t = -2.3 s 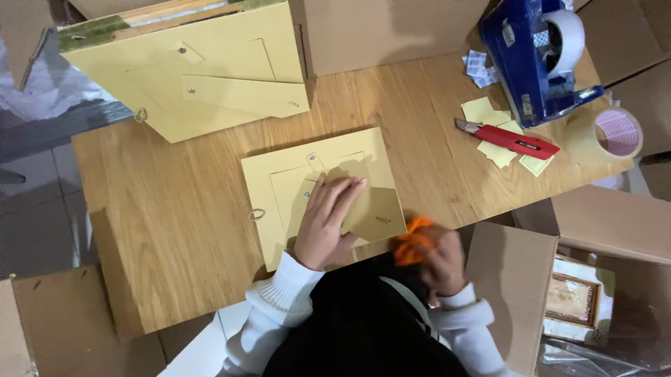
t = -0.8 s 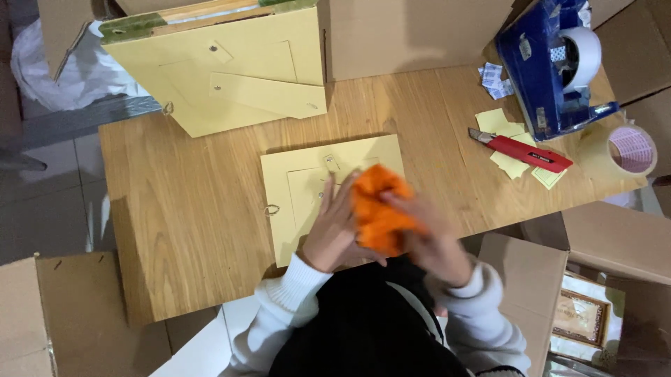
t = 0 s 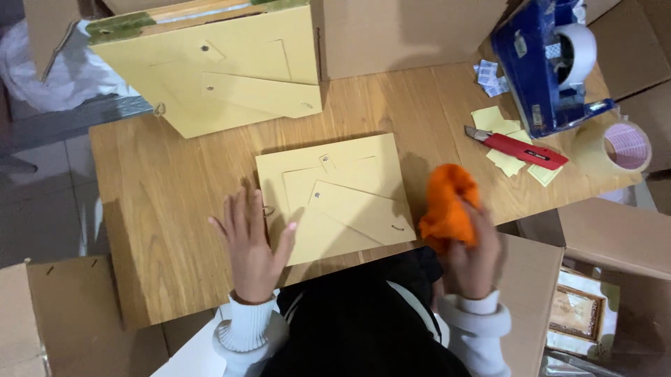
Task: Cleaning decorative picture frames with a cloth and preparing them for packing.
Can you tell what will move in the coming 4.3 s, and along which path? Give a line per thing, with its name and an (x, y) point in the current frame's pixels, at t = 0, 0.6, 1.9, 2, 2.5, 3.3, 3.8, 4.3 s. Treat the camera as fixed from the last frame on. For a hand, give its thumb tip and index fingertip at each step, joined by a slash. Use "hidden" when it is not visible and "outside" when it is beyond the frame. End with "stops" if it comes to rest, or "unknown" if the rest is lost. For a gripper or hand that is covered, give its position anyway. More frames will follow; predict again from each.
orange cloth: (449, 207) (375, 217) (315, 224) (289, 268) (312, 265) (308, 266) (315, 261) (319, 254)
left hand: (294, 226)/(259, 190) (288, 224)/(257, 199) (286, 225)/(259, 198) (275, 228)/(250, 196) (310, 276)/(297, 225) (278, 235)/(264, 201) (293, 204)/(287, 184) (291, 192)/(286, 184)
right hand: (455, 222)/(458, 202) (364, 231)/(344, 216) (307, 242)/(291, 218) (284, 283)/(264, 266) (306, 275)/(297, 251) (306, 279)/(291, 272) (317, 267)/(309, 262) (326, 262)/(319, 256)

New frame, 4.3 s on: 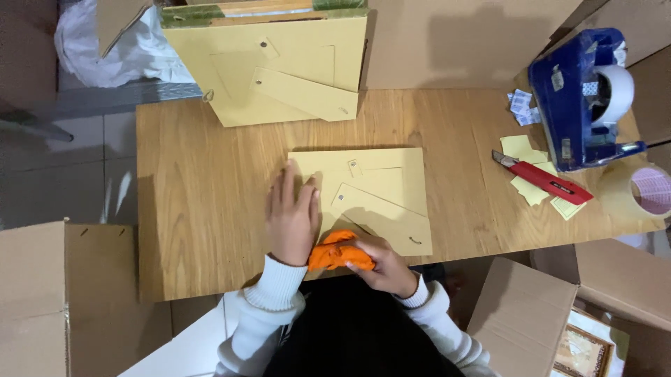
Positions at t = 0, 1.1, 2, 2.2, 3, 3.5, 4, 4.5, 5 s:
green and white picture frame with yellow back: (359, 204) (352, 212) (406, 182) (370, 191) (354, 225) (341, 229) (342, 225) (338, 227) (345, 208)
orange cloth: (339, 252) (434, 199) (454, 269) (408, 270) (381, 213) (391, 253) (328, 258) (386, 225) (350, 275)
left hand: (317, 190)/(313, 182) (308, 197)/(270, 164) (387, 308)/(372, 221) (366, 309)/(345, 225) (280, 242)/(302, 211) (247, 244)/(278, 211) (250, 237)/(295, 210) (235, 240)/(264, 211) (262, 230)/(286, 201)
right hand: (345, 260)/(338, 254) (420, 216)/(425, 196) (459, 275)/(437, 232) (397, 266)/(407, 261) (382, 230)/(405, 201) (409, 263)/(383, 262) (334, 287)/(319, 261) (379, 232)/(384, 205) (342, 274)/(340, 256)

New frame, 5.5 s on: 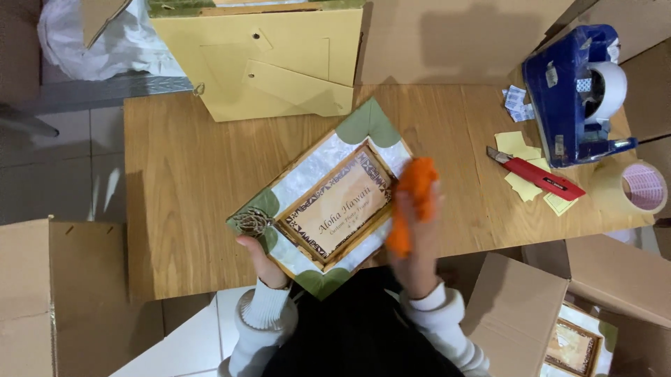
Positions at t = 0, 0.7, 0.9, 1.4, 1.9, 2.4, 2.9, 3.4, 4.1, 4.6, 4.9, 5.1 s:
green and white picture frame with yellow back: (335, 204) (354, 209) (355, 205) (352, 207) (355, 205) (348, 196) (349, 190) (353, 186) (347, 181) stops
orange cloth: (412, 202) (391, 173) (311, 229) (346, 179) (420, 161) (452, 195) (299, 231) (359, 253) (367, 246) (427, 206) (418, 205) (429, 217)
left hand: (241, 234)/(261, 206) (261, 227)/(282, 204) (267, 229)/(316, 194) (294, 232)/(285, 198) (321, 237)/(304, 199) (301, 220)/(287, 202) (248, 222)/(304, 196) (251, 202)/(300, 181) (258, 197)/(302, 179) (272, 194)/(309, 186) (295, 200)/(308, 197) (297, 201)/(307, 198)
right hand: (407, 217)/(407, 197) (385, 215)/(383, 170) (329, 294)/(288, 230) (350, 217)/(329, 181) (417, 186)/(408, 152) (446, 221)/(444, 187) (303, 284)/(284, 242) (364, 273)/(349, 261) (375, 274)/(352, 246) (417, 229)/(416, 201) (413, 239)/(409, 200) (423, 242)/(416, 209)

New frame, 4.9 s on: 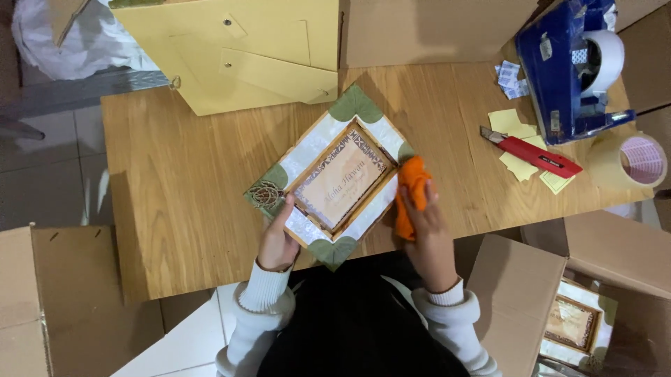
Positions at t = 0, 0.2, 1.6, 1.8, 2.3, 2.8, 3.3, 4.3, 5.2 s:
green and white picture frame with yellow back: (338, 177) (339, 179) (353, 215) (355, 212) (352, 212) (352, 206) (354, 193) (345, 178) (346, 178)
orange cloth: (412, 195) (423, 207) (404, 165) (418, 161) (417, 185) (484, 199) (467, 206) (331, 268) (355, 235)
left hand: (286, 196)/(300, 192) (288, 197)/(299, 192) (296, 197)/(300, 184) (302, 196)/(303, 183) (294, 189)/(303, 195) (299, 189)/(307, 190) (300, 195)/(299, 184) (270, 189)/(281, 181) (273, 187)/(294, 176)
right hand: (408, 229)/(402, 191) (418, 233)/(409, 200) (408, 192)/(392, 165) (420, 185)/(415, 159) (425, 214)/(406, 185) (481, 230)/(471, 202) (470, 223)/(462, 206) (349, 286)/(317, 270) (375, 265)/(356, 257)

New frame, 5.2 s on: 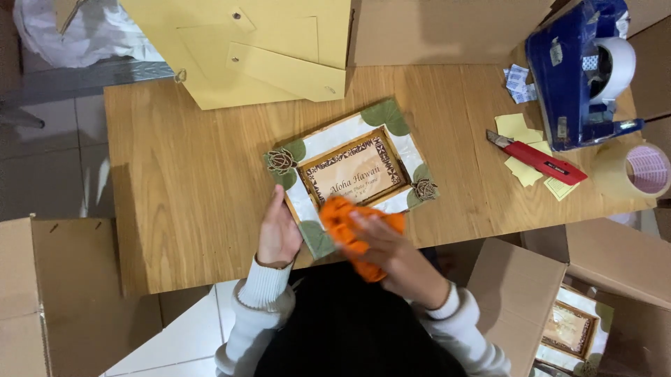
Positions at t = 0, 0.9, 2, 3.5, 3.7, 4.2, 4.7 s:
green and white picture frame with yellow back: (351, 176) (359, 188) (347, 181) (344, 180) (347, 181) (348, 184) (373, 197)
orange cloth: (359, 235) (314, 166) (421, 180) (447, 209) (447, 210) (469, 169) (322, 219)
left hand: (276, 183)/(298, 173) (307, 208)/(291, 177) (300, 196)/(283, 171) (283, 210)/(261, 179) (286, 210)/(265, 179) (297, 209)/(278, 180) (308, 234)/(292, 200)
right hand: (378, 265)/(359, 257) (326, 184)/(305, 175) (430, 209)/(420, 168) (449, 182)/(443, 188) (450, 181)/(448, 208) (458, 181)/(475, 162) (318, 236)/(304, 228)

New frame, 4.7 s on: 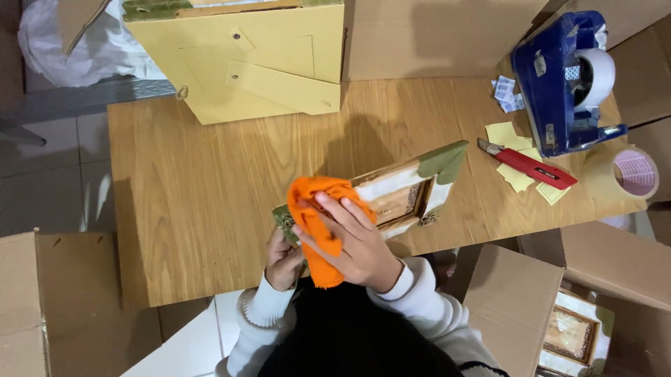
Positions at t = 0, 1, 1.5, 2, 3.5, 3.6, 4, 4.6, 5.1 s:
green and white picture frame with yellow back: (372, 204) (375, 214) (364, 205) (387, 210) (387, 243) (397, 234) (397, 230) (389, 240) (396, 241)
orange cloth: (323, 225) (457, 212) (491, 205) (317, 221) (511, 286) (383, 304) (376, 298) (542, 222) (492, 193)
left hand: (309, 242)/(293, 209) (308, 250)/(295, 219) (305, 242)/(284, 209) (311, 258)/(303, 239) (339, 279)/(350, 265) (351, 271)/(364, 253) (338, 278)/(358, 256) (356, 276)/(354, 251) (342, 262)/(366, 255)
right hand: (319, 243)/(305, 234) (462, 182)/(455, 185) (500, 190)/(487, 199) (297, 260)/(306, 210) (531, 257)/(552, 264) (366, 329)/(380, 324) (349, 342)/(358, 293) (600, 271)/(571, 220) (516, 179)/(551, 197)

